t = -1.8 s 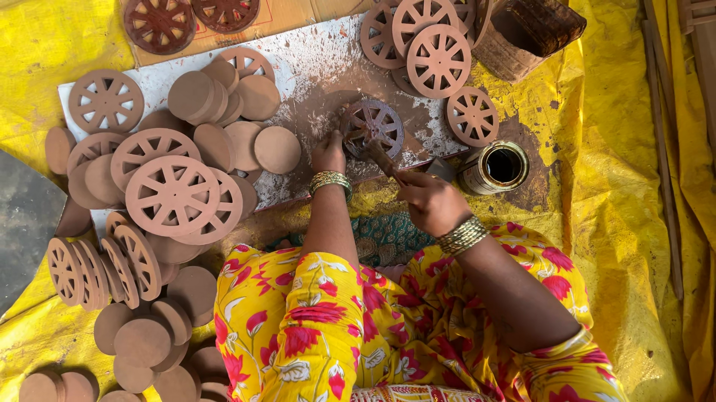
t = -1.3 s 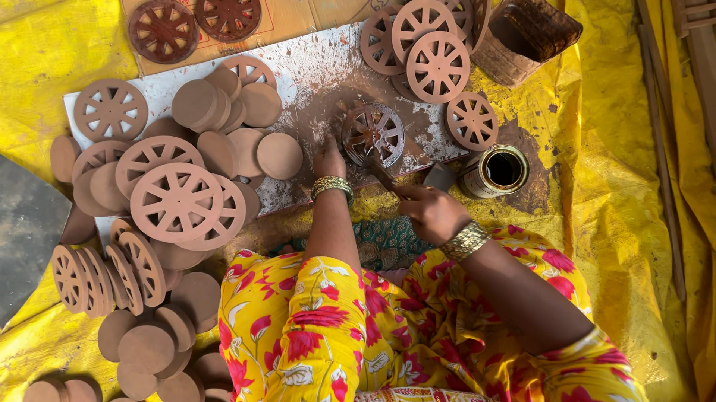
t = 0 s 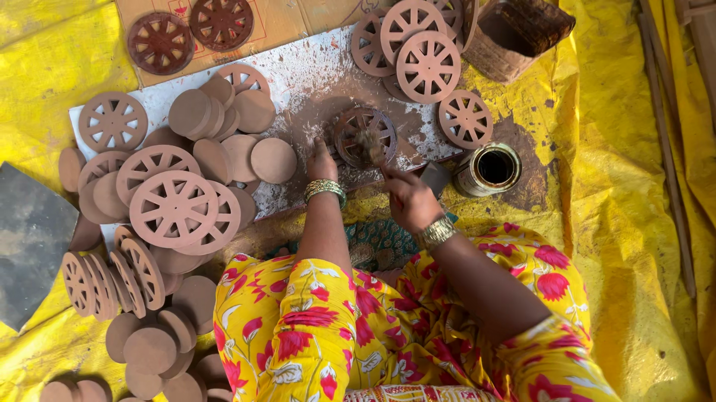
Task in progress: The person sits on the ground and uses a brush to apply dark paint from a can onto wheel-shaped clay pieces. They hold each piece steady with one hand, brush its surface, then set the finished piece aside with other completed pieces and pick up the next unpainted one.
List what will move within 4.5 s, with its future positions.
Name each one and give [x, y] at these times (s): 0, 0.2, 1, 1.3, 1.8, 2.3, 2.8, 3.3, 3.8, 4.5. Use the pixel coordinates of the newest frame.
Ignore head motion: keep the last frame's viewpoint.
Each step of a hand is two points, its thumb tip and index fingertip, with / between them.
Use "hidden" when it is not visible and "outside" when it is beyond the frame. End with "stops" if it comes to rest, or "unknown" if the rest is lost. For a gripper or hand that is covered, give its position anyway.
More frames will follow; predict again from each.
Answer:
paintbrush with red handle: [381, 163] [386, 189] [408, 160] [394, 163] [409, 160] [366, 146] [415, 166] [384, 196] [371, 200] [438, 181]
left hand: [315, 119]/[331, 152] [321, 119]/[333, 151] [337, 132]/[336, 140] [336, 131]/[332, 138] [337, 133]/[333, 139] [338, 134]/[334, 139] [342, 132]/[339, 138] [343, 131]/[339, 136] [342, 136]/[340, 141] [345, 123]/[340, 124]
right hand: [389, 190]/[383, 183] [403, 218]/[395, 212] [401, 184]/[405, 178] [392, 190]/[388, 180] [400, 181]/[400, 169] [369, 173]/[362, 160] [406, 186]/[407, 178] [390, 231]/[387, 217] [373, 235]/[369, 221] [448, 217]/[446, 203]

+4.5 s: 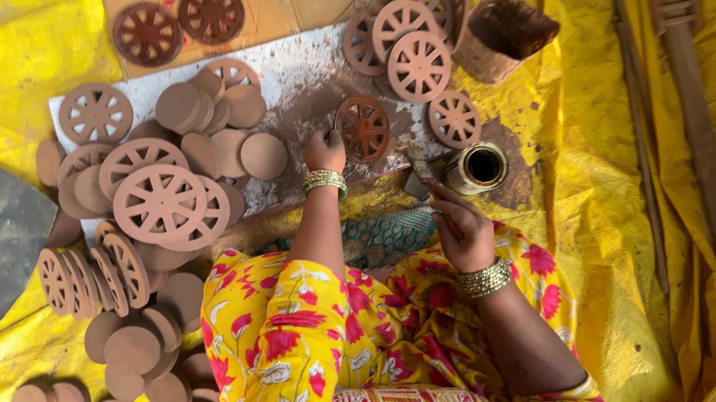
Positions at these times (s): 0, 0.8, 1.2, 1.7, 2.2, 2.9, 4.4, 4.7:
paintbrush with red handle: [427, 181] [401, 162] [385, 165] [384, 164] [381, 167] [383, 156] [405, 153] [401, 144]
spoked clay wheel, painted dark brown: [362, 128] [319, 136] [314, 137] [301, 143] [303, 145] [322, 154] stops
left hand: [335, 122]/[330, 123] [315, 132]/[308, 114] [304, 135]/[293, 118] [290, 134]/[284, 122] [283, 133]/[280, 121] [308, 151]/[303, 141] [307, 152]/[298, 140] [305, 151]/[290, 142]
right hand: [437, 216]/[434, 202] [403, 179]/[404, 169] [387, 183]/[388, 173] [387, 184]/[387, 174] [384, 183]/[385, 172] [387, 183]/[384, 172] [411, 166]/[409, 159] [410, 162]/[408, 155]

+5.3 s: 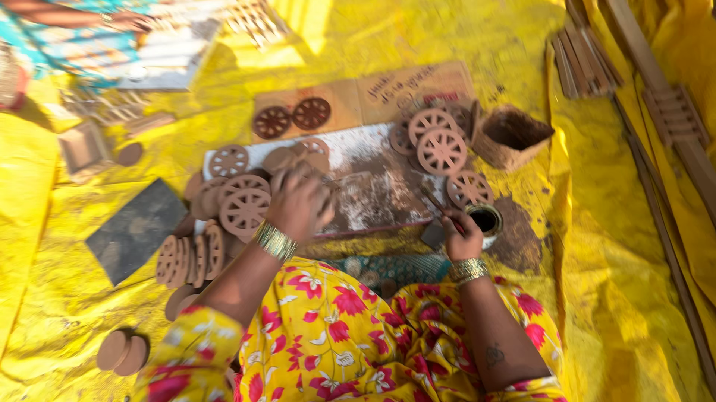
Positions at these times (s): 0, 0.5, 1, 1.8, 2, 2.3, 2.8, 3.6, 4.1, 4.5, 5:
paintbrush with red handle: [441, 209] [453, 197] [446, 233] [387, 276] [384, 272] [321, 295] [461, 221] [432, 276] [418, 322] [420, 347] [418, 349]
spoked clay wheel, painted dark brown: [326, 203] [245, 284] [220, 306] [219, 301] [207, 308] [230, 291] [250, 236] [307, 148] [339, 135] [348, 129] [350, 131]
left hand: [329, 205]/[323, 195] [219, 318]/[240, 308] [210, 326]/[239, 318] [221, 318]/[237, 302] [226, 333]/[239, 319] [226, 314]/[254, 305] [255, 268]/[246, 258] [297, 145]/[289, 152] [322, 138]/[317, 155] [334, 140]/[334, 153] [331, 140]/[331, 148]
right hand: [445, 217]/[447, 212] [456, 199]/[459, 193] [450, 245]/[448, 238] [440, 323]/[425, 314] [432, 318]/[418, 311] [387, 329]/[373, 329] [470, 234]/[467, 228] [441, 283]/[438, 277] [440, 330]/[434, 324] [441, 352]/[436, 347] [439, 358]/[434, 353]

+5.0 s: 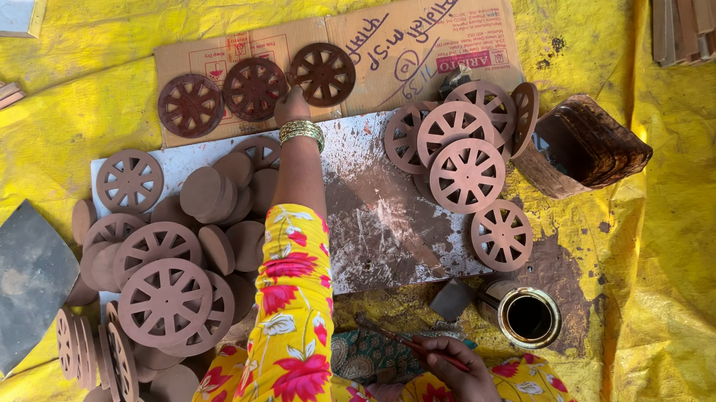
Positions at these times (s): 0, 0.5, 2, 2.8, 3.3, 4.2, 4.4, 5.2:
paintbrush with red handle: [409, 344] [410, 319] [529, 237] [524, 253] [519, 250] [537, 276] [539, 278] [517, 294]
left hand: [296, 80]/[298, 88] [320, 197]/[305, 171] [302, 202]/[307, 194] [318, 223]/[319, 217] [320, 232]/[320, 219] [317, 242]/[313, 225] [318, 243]/[313, 225] [433, 212]/[456, 194]
right hand: [433, 356]/[427, 347] [433, 329]/[425, 319] [535, 238]/[535, 231] [529, 250]/[533, 247] [514, 243]/[519, 240] [555, 281]/[553, 273] [551, 282]/[558, 269] [521, 300]/[530, 295]

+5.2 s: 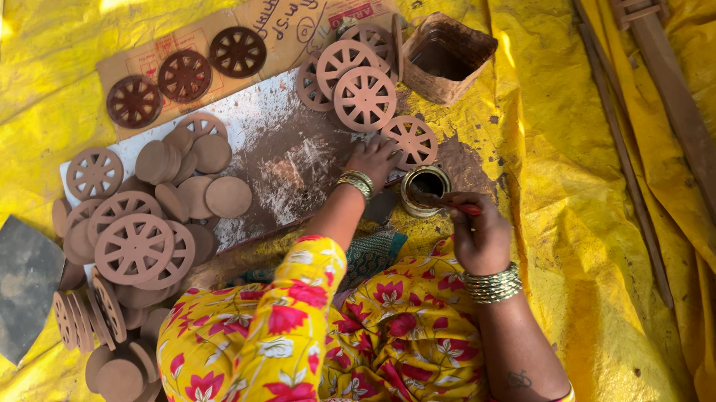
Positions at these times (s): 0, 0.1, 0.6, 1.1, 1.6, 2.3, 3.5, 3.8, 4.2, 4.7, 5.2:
paintbrush with red handle: [447, 203] [449, 201] [461, 171] [459, 142] [456, 127] [451, 153] [527, 160] [515, 169] [546, 154] [448, 111] [400, 137]
unpainted spoked clay wheel: [408, 143] [408, 143] [357, 161] [186, 196] [12, 292] [270, 53] [288, 189] [303, 188] [306, 174] [305, 172] [293, 165]
unpainted spoked clay wheel: [64, 320] [64, 320] [64, 320] [64, 320] [66, 308] [302, 72] [324, 165] [331, 168] [335, 159] [340, 159] [326, 155]
left hand: [384, 170]/[401, 149] [389, 169]/[401, 152] [353, 172]/[356, 165] [211, 160]/[209, 155] [31, 264]/[47, 256] [292, 20]/[305, 18] [318, 142]/[327, 143] [328, 148]/[328, 155] [336, 155]/[333, 157] [332, 162]/[328, 150] [326, 165]/[320, 153]
right hand: [453, 208]/[457, 200] [459, 206]/[464, 199] [472, 173]/[477, 164] [464, 146]/[467, 138] [449, 119]/[462, 112] [442, 155]/[453, 144] [564, 160]/[554, 157] [548, 173]/[541, 169] [584, 179]/[567, 174] [473, 145]/[464, 145] [441, 160]/[427, 153]

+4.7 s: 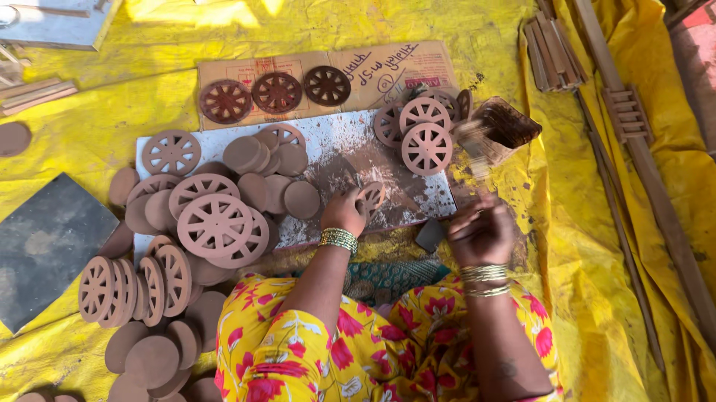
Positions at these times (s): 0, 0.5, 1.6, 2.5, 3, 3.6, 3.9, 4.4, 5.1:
paintbrush with red handle: [481, 176] [430, 191] [423, 220] [411, 223] [406, 224] [408, 221] [412, 221] [404, 229] [410, 223]
unpainted spoked clay wheel: [370, 197] [358, 190] [373, 200] [371, 206] [366, 209] stops
unpainted spoked clay wheel: [373, 199] [360, 193] [378, 204] [374, 210] [369, 214] stops
left hand: [359, 201]/[357, 190] [353, 203]/[350, 191] [367, 212]/[365, 200] [366, 217]/[367, 201] [365, 216]/[362, 205] [361, 215]/[358, 200] [355, 218]/[352, 205] stops
right hand: [498, 209]/[491, 207] [463, 218]/[451, 209] [433, 238]/[435, 212] [420, 239]/[415, 219] [416, 241]/[410, 223] [417, 238]/[413, 217] [421, 240]/[416, 223] [414, 246]/[409, 228] [416, 239]/[412, 225]

